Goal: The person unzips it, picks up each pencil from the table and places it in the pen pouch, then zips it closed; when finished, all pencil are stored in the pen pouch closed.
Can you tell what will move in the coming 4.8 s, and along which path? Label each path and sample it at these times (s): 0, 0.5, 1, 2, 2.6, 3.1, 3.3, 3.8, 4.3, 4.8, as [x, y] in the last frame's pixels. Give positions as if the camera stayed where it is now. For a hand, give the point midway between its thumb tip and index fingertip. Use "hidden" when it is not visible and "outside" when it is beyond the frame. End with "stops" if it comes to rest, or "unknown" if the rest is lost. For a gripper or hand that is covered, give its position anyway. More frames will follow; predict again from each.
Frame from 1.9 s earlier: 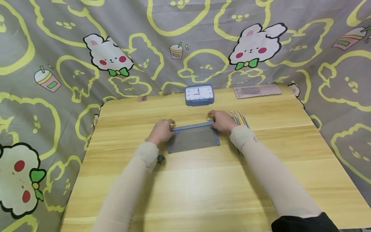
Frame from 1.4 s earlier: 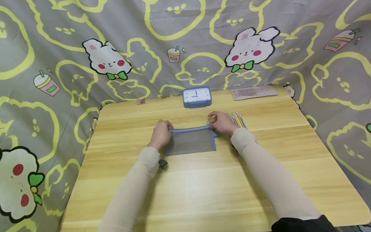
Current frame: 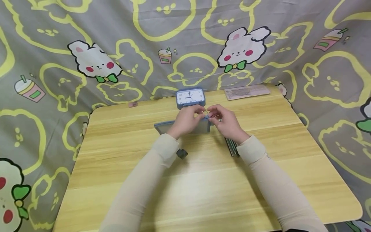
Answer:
blue mesh pen pouch: [184, 127] [187, 129] [189, 128] [192, 130] [196, 140] [195, 142] [196, 142] [199, 141] [201, 139] [195, 137]
left hand: [205, 112] [193, 119] [155, 125] [195, 132] [182, 143] [182, 142] [186, 140] [184, 141] [189, 138] [186, 137]
right hand: [209, 114] [212, 115] [217, 114] [216, 125] [205, 130] [206, 136] [206, 135] [213, 134] [211, 132] [234, 115]

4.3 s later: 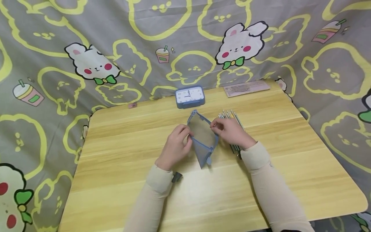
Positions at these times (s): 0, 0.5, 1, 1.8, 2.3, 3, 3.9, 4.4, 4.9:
blue mesh pen pouch: [202, 137] [196, 135] [197, 136] [197, 136] [197, 135] [197, 134] [197, 138] stops
blue striped pencil: hidden hidden [245, 131] [245, 131] [246, 132] [226, 126] [201, 133] [198, 138] [197, 138]
right hand: [212, 129] [234, 112] [244, 117] [241, 121] [242, 125] [224, 120] [198, 126] [195, 127] [195, 129]

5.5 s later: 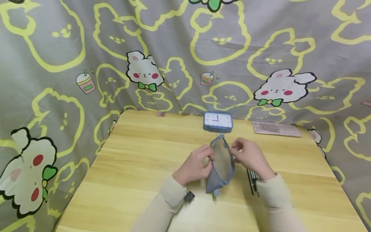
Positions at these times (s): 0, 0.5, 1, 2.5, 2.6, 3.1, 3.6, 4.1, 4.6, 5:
yellow pencil: [264, 171] [264, 171] [264, 171] [259, 167] [250, 165] [227, 164] [224, 163] [224, 164] [221, 169] [220, 169]
right hand: [232, 150] [268, 157] [266, 162] [255, 157] [249, 158] [228, 159] [225, 157] [224, 156] [220, 157] [219, 158]

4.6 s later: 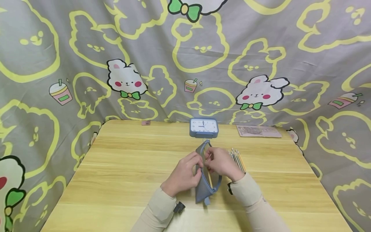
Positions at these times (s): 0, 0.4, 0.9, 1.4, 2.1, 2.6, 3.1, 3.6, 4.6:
orange-yellow pencil: [248, 174] [248, 174] [248, 174] [248, 174] [247, 174] [247, 174] [248, 168] [220, 168] [211, 170]
right hand: [208, 163] [206, 164] [218, 160] [247, 156] [248, 165] [247, 166] [247, 161] [221, 163] [212, 165]

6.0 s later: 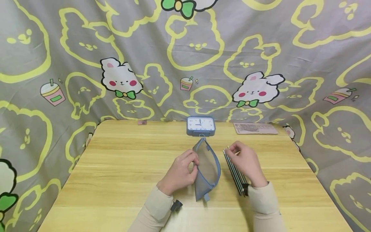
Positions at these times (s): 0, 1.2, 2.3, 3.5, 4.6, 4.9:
pale yellow pencil: hidden [239, 171] [215, 170] hidden hidden hidden
right hand: [228, 153] [241, 168] [216, 170] [226, 159] [237, 168] [237, 167]

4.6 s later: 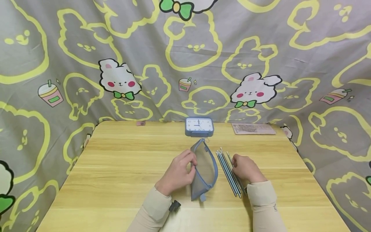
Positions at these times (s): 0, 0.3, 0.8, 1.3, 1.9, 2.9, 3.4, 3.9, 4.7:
blue striped pencil: [237, 172] [236, 171] [221, 170] [211, 173] [210, 166] [207, 174] hidden hidden hidden
right hand: [235, 168] [235, 167] [221, 165] [210, 167] [210, 161] [207, 163] [217, 157] [239, 164] [232, 167]

